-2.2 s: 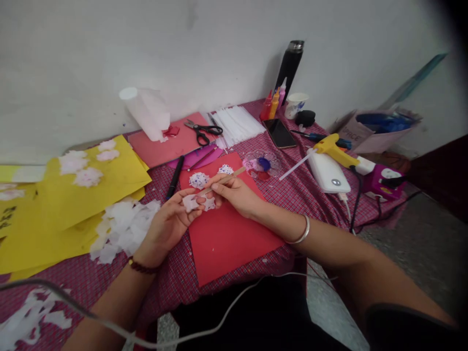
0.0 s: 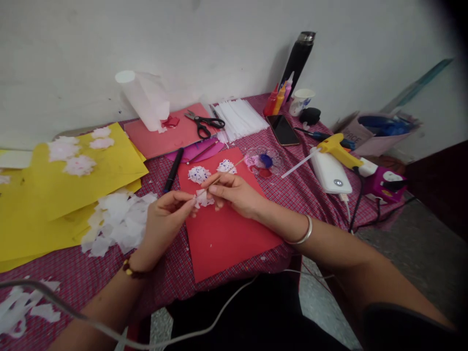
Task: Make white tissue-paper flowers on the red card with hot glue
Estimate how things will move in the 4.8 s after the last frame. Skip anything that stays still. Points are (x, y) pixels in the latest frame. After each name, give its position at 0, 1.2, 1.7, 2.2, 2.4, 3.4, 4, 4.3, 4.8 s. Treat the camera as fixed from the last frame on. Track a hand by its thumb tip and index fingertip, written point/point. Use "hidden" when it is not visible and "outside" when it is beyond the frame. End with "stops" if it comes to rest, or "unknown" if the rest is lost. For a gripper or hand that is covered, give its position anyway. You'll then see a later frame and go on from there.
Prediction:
wooden craft stick: (224, 175) (229, 169) (227, 171) (222, 179) (218, 193) (225, 177) (226, 174) (225, 176) (224, 178)
small white tissue-paper piece: (201, 196) (209, 185) (212, 194) (208, 196) (206, 200) (201, 196) stops
small white tissue-paper piece: hidden hidden hidden hidden hidden hidden (125, 209) (121, 199) (114, 201)
left hand: (198, 202)/(196, 202) (207, 205)/(207, 197) (210, 190)/(206, 195) (209, 189)/(204, 195) (208, 191)/(206, 194) (193, 192)/(197, 189) (128, 210)/(128, 204) (113, 206)/(115, 198) (106, 203)/(101, 209)
right hand: (206, 188)/(204, 188) (224, 168)/(219, 170) (215, 175)/(217, 180) (211, 186)/(213, 193) (210, 197)/(209, 203) (209, 184)/(213, 193) (209, 182)/(214, 190) (209, 184)/(212, 191) (207, 188)/(209, 197)

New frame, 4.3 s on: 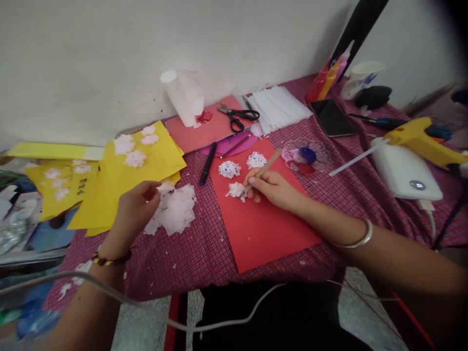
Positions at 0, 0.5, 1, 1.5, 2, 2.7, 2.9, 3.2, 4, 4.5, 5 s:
wooden craft stick: (262, 172) (261, 174) (272, 174) (270, 169) (269, 170) (269, 172) (268, 173) (268, 171) (268, 173) (264, 175) (257, 177)
small white tissue-paper piece: (165, 188) (162, 190) (220, 188) (233, 190) (232, 190) (231, 192) (235, 193) (243, 195) (246, 197) (242, 194) (242, 196)
thin white tissue-paper square: hidden hidden hidden (238, 194) (240, 202) (233, 210) (234, 207) (234, 207) hidden hidden hidden
left hand: (160, 194)/(161, 187) (156, 191)/(153, 196) (224, 187)/(217, 186) (235, 191)/(231, 189) (236, 202)/(237, 192) (235, 192)/(234, 195) (233, 194)/(236, 191) (237, 199)/(241, 194) (240, 207)/(242, 202) (241, 197)/(240, 195) (240, 199)/(239, 203)
right hand: (245, 179)/(247, 187) (243, 183)/(245, 192) (248, 180)/(243, 184) (253, 173)/(248, 178) (252, 173)/(248, 178) (248, 179)/(245, 182) (245, 179)/(247, 184) (248, 175)/(246, 186) (248, 175)/(242, 185) (243, 183)/(244, 194) (241, 189)/(241, 196)

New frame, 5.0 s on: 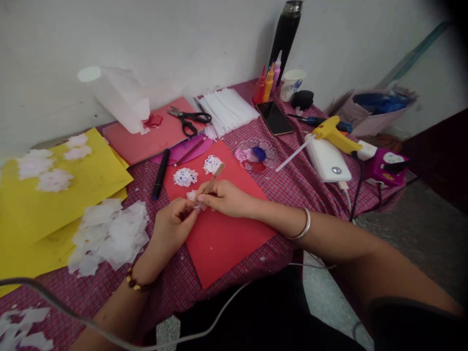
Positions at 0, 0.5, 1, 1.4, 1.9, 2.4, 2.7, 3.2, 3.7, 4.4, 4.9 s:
wooden craft stick: (211, 183) (209, 189) (208, 190) (207, 192) (207, 196) (208, 196) (208, 197) (207, 212) (209, 220) (211, 189) (213, 187)
left hand: (198, 209)/(198, 213) (196, 208)/(199, 210) (198, 208)/(197, 211) (196, 209)/(194, 215) (197, 208)/(196, 211) (198, 208)/(196, 212) (197, 209)/(196, 212) (194, 214)/(198, 211) (193, 216)/(197, 215) (196, 211)/(200, 207) (192, 209)/(191, 202)
right hand: (196, 198)/(198, 205) (197, 200)/(195, 206) (198, 202)/(195, 208) (199, 203)/(194, 208) (198, 202)/(193, 208) (198, 203)/(193, 209) (198, 204)/(194, 210) (199, 215)/(194, 219) (200, 217)/(194, 219) (198, 200)/(196, 205) (199, 201)/(199, 206)

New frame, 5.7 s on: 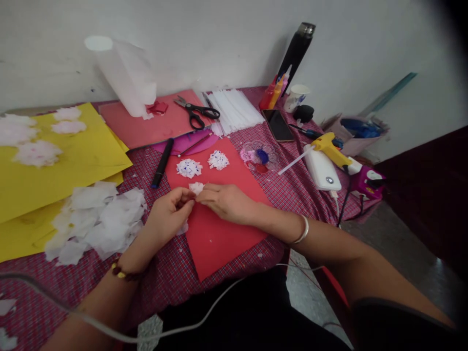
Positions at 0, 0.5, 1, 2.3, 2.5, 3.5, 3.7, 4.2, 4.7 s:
wooden craft stick: (209, 201) (228, 165) (227, 168) (222, 173) (225, 169) (218, 180) (217, 183) (214, 186) (213, 188)
left hand: (195, 202)/(197, 200) (194, 202)/(192, 201) (206, 199)/(204, 178) (200, 199)/(201, 181) (198, 198)/(200, 184) (201, 199)/(204, 190) stops
right hand: (203, 199)/(200, 206) (209, 174)/(211, 180) (208, 179)/(207, 184) (210, 181)/(205, 186) (210, 179)/(206, 184) (206, 187)/(202, 191) (206, 189)/(201, 192) (206, 191)/(201, 194) (206, 192)/(201, 196)

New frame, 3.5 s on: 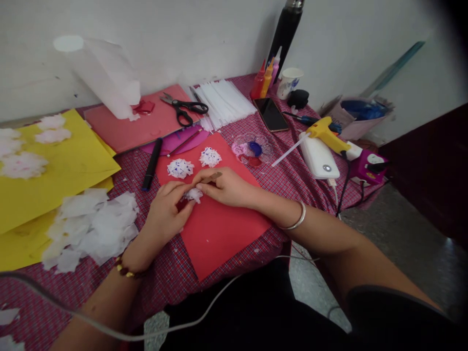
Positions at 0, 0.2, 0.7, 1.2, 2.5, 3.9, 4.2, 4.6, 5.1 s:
wooden craft stick: (208, 178) (207, 181) (204, 184) (203, 187) (203, 188) (205, 184) (202, 189) (205, 186) (207, 177)
left hand: (193, 198)/(196, 189) (194, 199)/(196, 190) (193, 199)/(195, 190) (193, 200)/(196, 191) (186, 200)/(194, 194) (174, 200)/(179, 175) (177, 200)/(185, 180) (178, 200)/(187, 182) (181, 200)/(190, 188)
right hand: (196, 186)/(192, 191) (195, 188)/(192, 191) (196, 190)/(192, 194) (195, 192)/(191, 195) (194, 192)/(191, 196) (194, 190)/(186, 194) (192, 194)/(184, 198) (194, 192)/(186, 195) (193, 185)/(199, 198)

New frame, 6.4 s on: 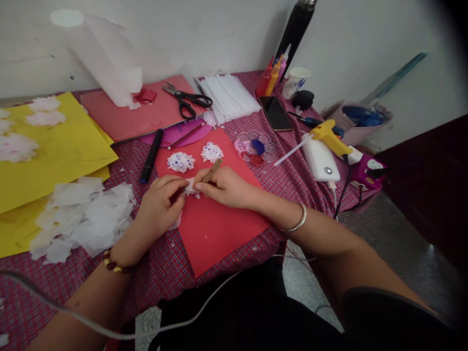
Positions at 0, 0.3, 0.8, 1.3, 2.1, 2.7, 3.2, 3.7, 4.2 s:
wooden craft stick: (208, 175) (207, 176) (206, 178) (207, 179) (206, 184) (206, 183) (207, 186) (208, 193) (209, 194)
right hand: (193, 186)/(195, 194) (193, 187)/(194, 195) (193, 189)/(193, 196) (194, 191)/(192, 197) (194, 194)/(191, 199) (194, 194)/(191, 199) (195, 197)/(192, 201) (196, 201)/(191, 204) (197, 201)/(191, 204)

